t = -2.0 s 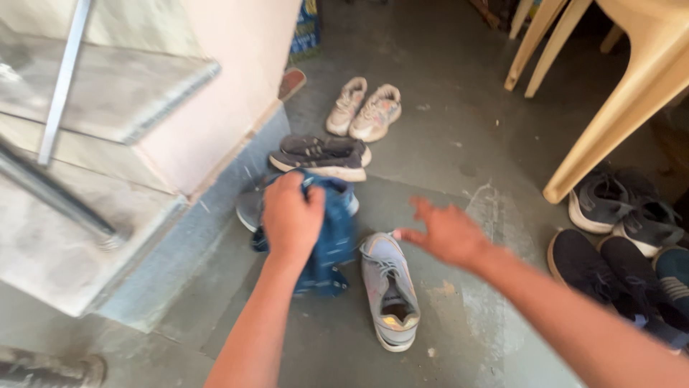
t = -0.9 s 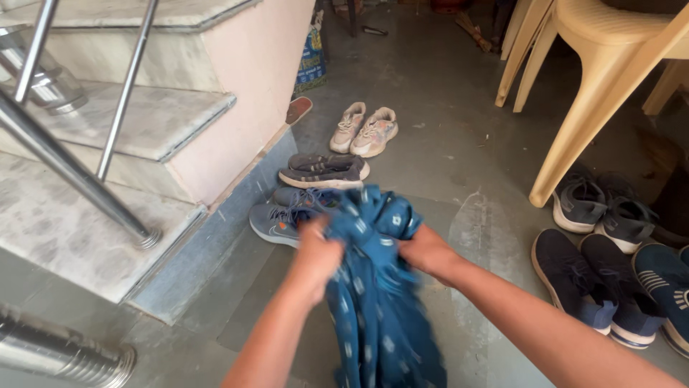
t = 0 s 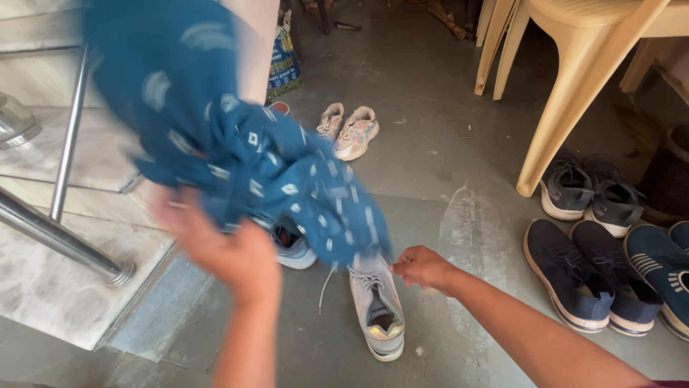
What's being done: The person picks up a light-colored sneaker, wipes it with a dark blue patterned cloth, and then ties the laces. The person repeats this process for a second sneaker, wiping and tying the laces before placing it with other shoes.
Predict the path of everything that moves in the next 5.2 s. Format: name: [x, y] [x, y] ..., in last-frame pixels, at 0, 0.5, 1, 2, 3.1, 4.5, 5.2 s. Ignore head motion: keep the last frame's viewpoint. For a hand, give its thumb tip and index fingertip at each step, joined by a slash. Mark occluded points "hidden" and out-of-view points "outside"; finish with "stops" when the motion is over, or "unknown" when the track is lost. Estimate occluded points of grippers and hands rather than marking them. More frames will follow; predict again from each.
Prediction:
dark blue patterned cloth: [237, 151] [301, 243] [382, 345] [276, 179] [238, 314] stops
light grey lace-up sneaker: [376, 302] [376, 302] [376, 302] [376, 302] [365, 301] [376, 276] [385, 313]
left hand: [251, 226]/[226, 196] [254, 238]/[251, 210] [346, 335]/[354, 325] [267, 234]/[248, 199] [355, 329]/[338, 317] [367, 330]/[349, 300] [368, 357]/[354, 323]
right hand: [391, 269]/[400, 272] [388, 279]/[398, 280] [384, 273]/[391, 274] [390, 278]/[395, 272] [384, 317]/[397, 305] [407, 321]/[407, 289] [389, 354]/[401, 337]

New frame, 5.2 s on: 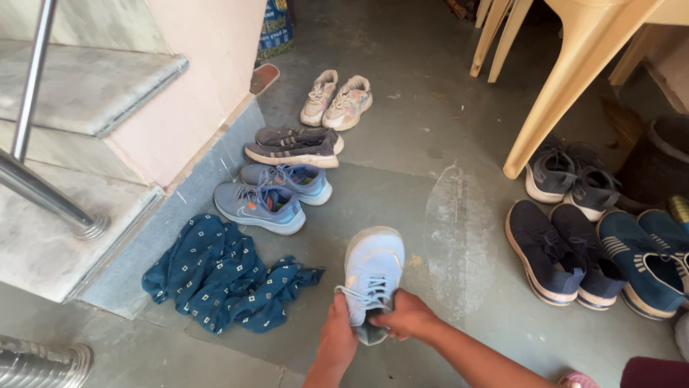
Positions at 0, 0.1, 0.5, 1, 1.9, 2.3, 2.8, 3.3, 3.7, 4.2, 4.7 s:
light grey lace-up sneaker: [372, 280] [375, 278] [413, 267] [404, 274] [374, 291] [370, 298] [366, 291] [371, 289] [368, 311] [375, 318] [366, 320]
left hand: [351, 324]/[340, 290] [347, 323]/[338, 287] [365, 271]/[349, 234] [358, 263]/[348, 219] [357, 286]/[347, 281] [356, 323]/[344, 313] [345, 291]/[332, 279] [348, 275]/[342, 280] [331, 260]/[332, 260] [310, 297]/[315, 295] [312, 301]/[315, 297]
right hand: [373, 320]/[386, 305] [386, 317]/[385, 299] [408, 240]/[380, 239] [423, 248]/[418, 213] [399, 292]/[398, 307] [384, 294]/[396, 305] [380, 278]/[382, 263] [382, 294]/[384, 269] [387, 316]/[385, 304] [375, 306]/[366, 296] [359, 301]/[364, 297]

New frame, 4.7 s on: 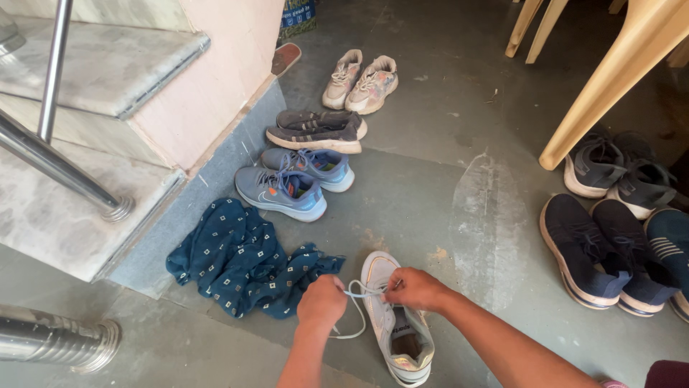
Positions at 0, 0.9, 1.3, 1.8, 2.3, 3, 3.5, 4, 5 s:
light grey lace-up sneaker: [394, 318] [399, 315] [402, 316] [401, 318] [390, 303] [390, 295] [393, 294] [390, 293] [388, 283]
left hand: [338, 294]/[341, 291] [331, 266]/[338, 263] [345, 247]/[350, 241] [391, 311]/[375, 288] [379, 304]/[365, 281] [379, 270]/[376, 269] [384, 266]/[378, 265] [398, 281]/[384, 264] [387, 266]/[381, 267]
right hand: [387, 298]/[393, 294] [430, 220]/[427, 213] [411, 221]/[406, 209] [408, 288]/[410, 272] [414, 291]/[423, 291] [413, 301]/[414, 291] [419, 288]/[426, 287] [413, 289]/[425, 286] [394, 256]/[400, 258]

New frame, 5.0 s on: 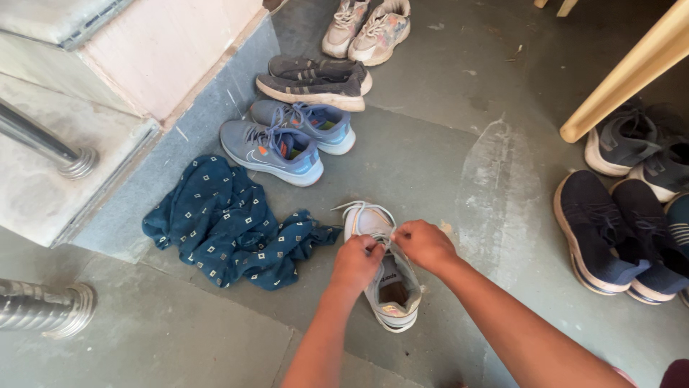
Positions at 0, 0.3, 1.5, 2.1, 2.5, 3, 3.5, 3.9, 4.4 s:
left hand: [382, 248]/[376, 249] [386, 256]/[374, 246] [390, 284]/[362, 255] [390, 287]/[362, 255] [388, 287]/[363, 254] [372, 252]/[367, 253] [362, 247]/[362, 250] [363, 248]/[366, 247] [369, 258]/[367, 246]
right hand: [391, 239]/[397, 241] [394, 240]/[390, 239] [403, 231]/[402, 236] [391, 242]/[390, 240] [388, 230]/[391, 233] [391, 249]/[397, 244] [388, 267]/[394, 251] [388, 267]/[393, 252] [394, 253]/[390, 247]

